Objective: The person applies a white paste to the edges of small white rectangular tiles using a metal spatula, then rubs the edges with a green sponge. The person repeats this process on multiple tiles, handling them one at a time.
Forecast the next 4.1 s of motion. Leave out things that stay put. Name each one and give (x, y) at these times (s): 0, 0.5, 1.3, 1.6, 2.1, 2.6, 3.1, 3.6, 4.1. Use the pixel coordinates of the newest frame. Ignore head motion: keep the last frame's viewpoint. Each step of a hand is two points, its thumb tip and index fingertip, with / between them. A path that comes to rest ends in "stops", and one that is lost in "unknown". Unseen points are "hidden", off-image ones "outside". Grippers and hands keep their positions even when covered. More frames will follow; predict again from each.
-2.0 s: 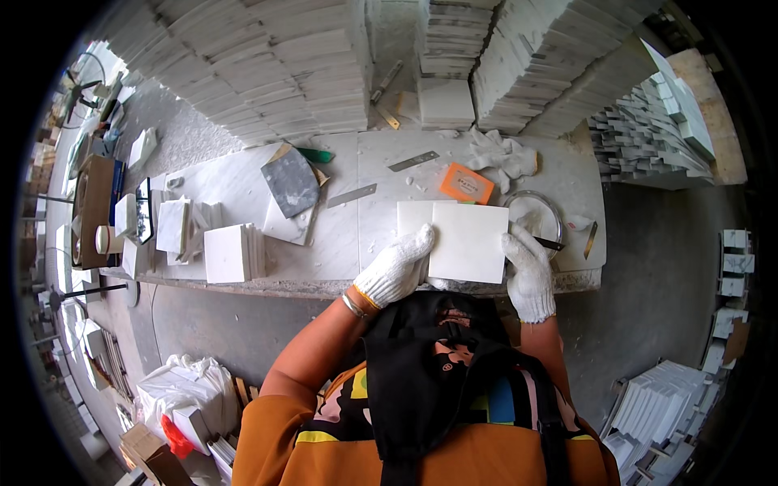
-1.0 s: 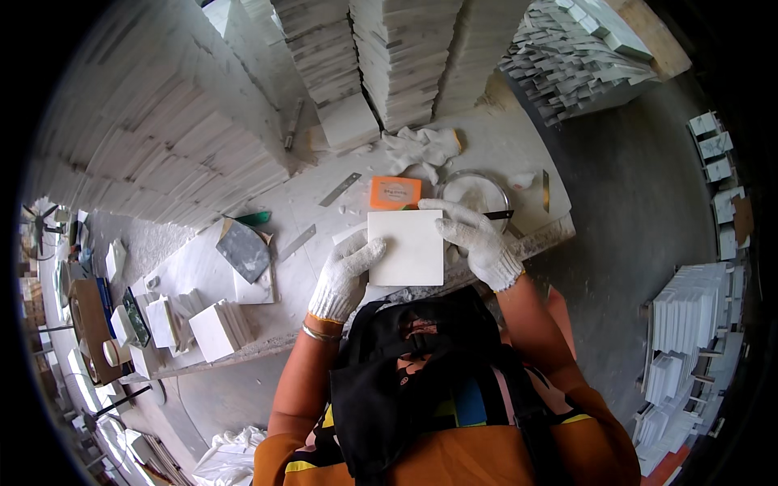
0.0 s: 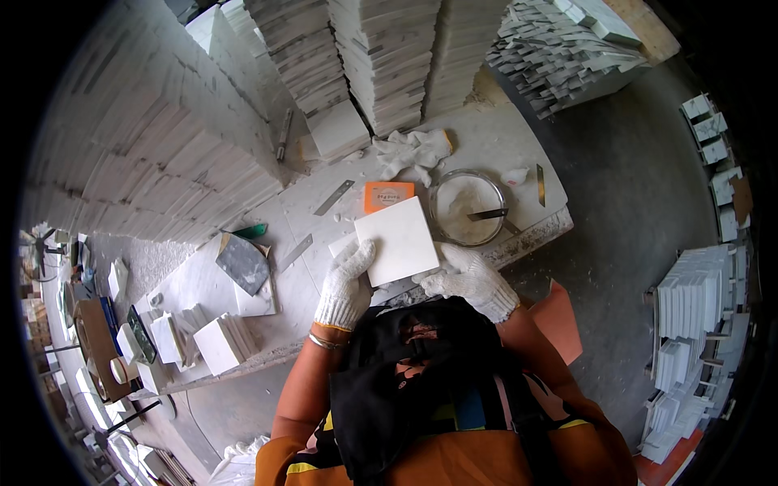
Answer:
white square tile: (397, 242) (421, 252) (418, 271) (426, 279) (423, 272) (420, 267) (424, 265) (436, 260) (580, 25)
left hand: (365, 242)/(377, 230) (384, 258)/(390, 239) (407, 277)/(412, 253) (407, 277)/(413, 257) (406, 270)/(413, 254) (405, 265)/(410, 251) (408, 266)/(412, 251) (397, 255)/(405, 242) (378, 253)/(376, 239)
right hand: (430, 279)/(413, 252) (452, 250)/(443, 238) (444, 273)/(444, 258) (444, 271)/(444, 256) (454, 242)/(441, 238) (479, 230)/(464, 227) (447, 256)/(438, 254) (456, 251)/(448, 233) (592, 41)/(570, 25)

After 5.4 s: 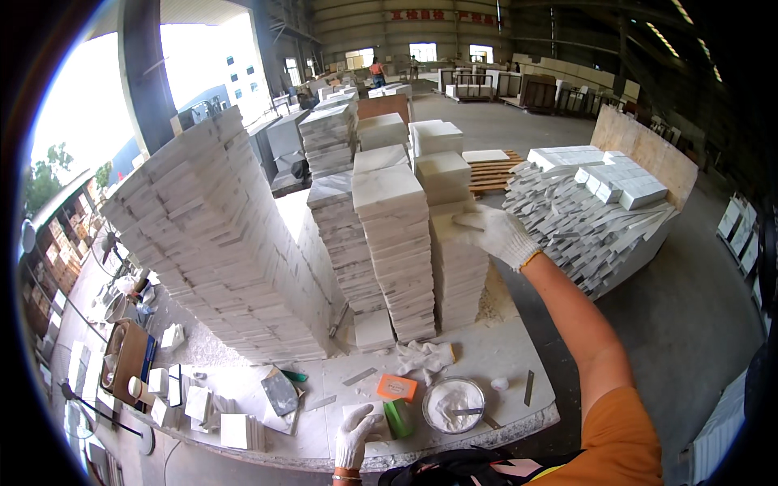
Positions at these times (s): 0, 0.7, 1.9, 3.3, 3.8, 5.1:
left hand: (371, 418)/(371, 409) (372, 416)/(373, 408) (402, 425)/(388, 400) (341, 434)/(340, 424) (349, 430)/(355, 424) (344, 413)/(359, 412)
right hand: (466, 233)/(459, 219) (480, 232)/(469, 222) (468, 348)/(459, 329) (409, 424)/(407, 406) (411, 437)/(406, 426) (394, 423)/(402, 404)

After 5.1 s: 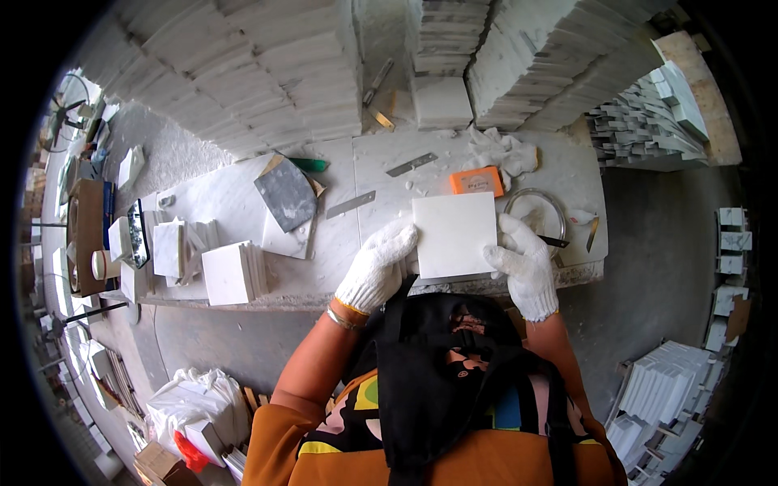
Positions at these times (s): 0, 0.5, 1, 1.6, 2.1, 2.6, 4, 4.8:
white square tile: (456, 234) (452, 241) (453, 250) (452, 258) (452, 259) (446, 257) (480, 256) (492, 248)
flat metal spatula blade: (551, 241) (551, 241) (551, 241) (551, 241) (551, 241) (551, 241) (534, 246) (535, 236)
left hand: (409, 226)/(424, 223) (411, 239)/(425, 224) (427, 248)/(436, 227) (427, 249)/(438, 233) (426, 250)/(435, 231) (421, 252)/(428, 229) (474, 243)/(473, 230) (490, 233)/(488, 220)
right hand: (488, 249)/(487, 217) (482, 264)/(488, 230) (479, 268)/(486, 241) (509, 220)/(490, 221) (496, 245)/(488, 231) (485, 270)/(483, 244) (545, 249)/(544, 245) (548, 241)/(546, 238)

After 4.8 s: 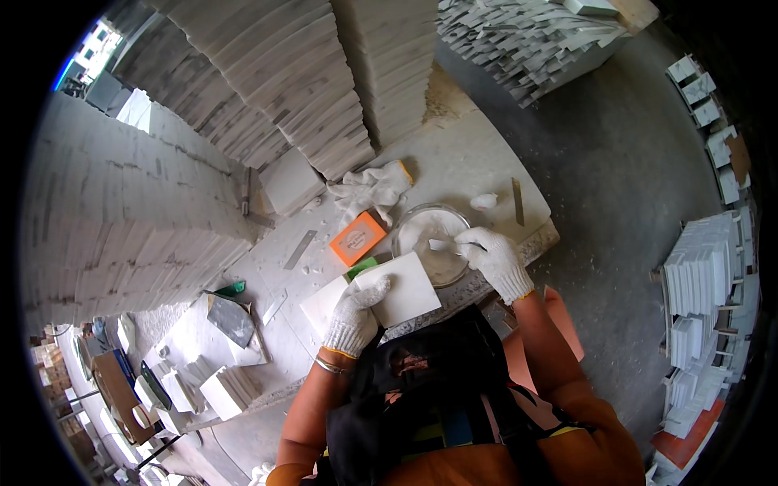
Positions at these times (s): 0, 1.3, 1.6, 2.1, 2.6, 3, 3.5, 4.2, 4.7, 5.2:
flat metal spatula blade: (449, 247) (441, 252) (441, 258) (446, 259) (454, 257) (462, 263) stops
small white glue bottle: (484, 202) (484, 202) (484, 202) (484, 202) (484, 202) (487, 200) (472, 251) (458, 260) (457, 259) (481, 241)
right hand: (463, 246)/(461, 242) (469, 257)/(466, 248) (471, 259)/(465, 250) (472, 263)/(466, 254) (466, 246)/(472, 238) (480, 210)/(489, 190) (468, 264)/(469, 239) (457, 273)/(457, 247) (456, 273)/(456, 247) (478, 251)/(478, 229)

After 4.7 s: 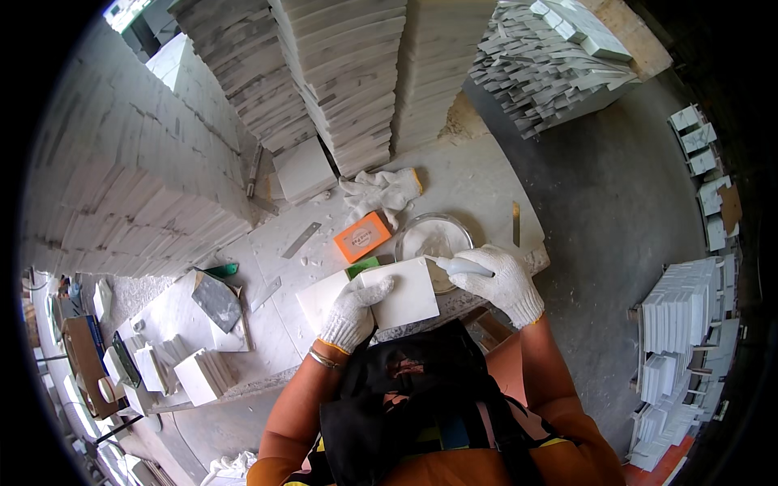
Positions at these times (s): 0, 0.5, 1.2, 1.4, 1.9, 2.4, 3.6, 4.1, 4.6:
white square tile: (400, 293) (401, 293) (398, 292) (397, 294) (396, 288) (397, 286) (341, 309) (336, 305) (338, 303)
flat metal spatula blade: (458, 274) (458, 274) (458, 274) (458, 274) (460, 271) (448, 259) (454, 265) (377, 289) (356, 292)
small white glue bottle: (463, 266) (485, 253) (487, 221) stops
left hand: (387, 283)/(388, 264) (388, 281)/(390, 266) (388, 284)/(392, 269) (387, 285)/(391, 269) (387, 282)/(391, 265) (391, 281)/(394, 265) (338, 292)/(340, 276) (331, 304)/(303, 262) (356, 334)/(308, 287)
right hand: (457, 281)/(459, 257) (479, 263)/(480, 243) (489, 227)/(494, 214) (491, 244)/(496, 234) (466, 269)/(465, 263) (466, 267)/(463, 259) (469, 280)/(466, 262) (402, 293)/(394, 281) (380, 293)/(367, 281)

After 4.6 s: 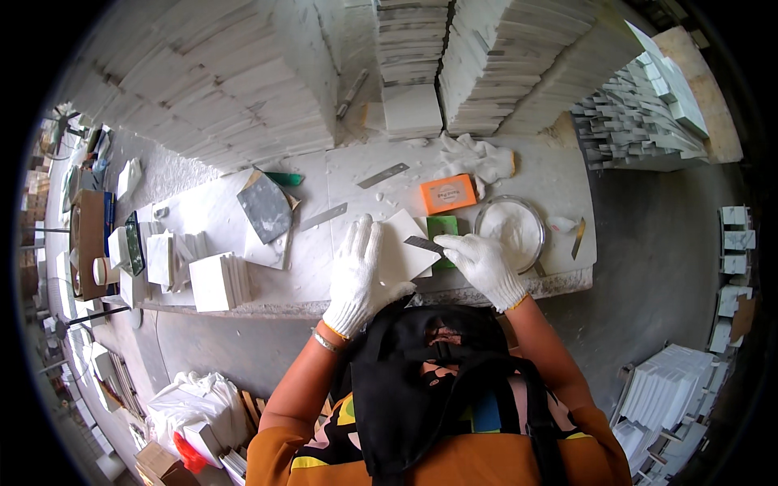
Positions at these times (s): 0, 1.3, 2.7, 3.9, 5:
white square tile: (400, 249) (399, 247) (406, 251) (383, 240) (394, 238)
flat metal spatula blade: (425, 244) (418, 250) (460, 247) (393, 257) (401, 265)
left hand: (405, 287)/(377, 223) (404, 286)/(378, 223) (423, 272)/(400, 210) (401, 257)/(390, 232) (401, 251)/(393, 232)
right hand: (448, 253)/(440, 237) (445, 262)/(435, 244) (472, 276)/(472, 251) (425, 260)/(416, 244) (437, 263)/(419, 248)

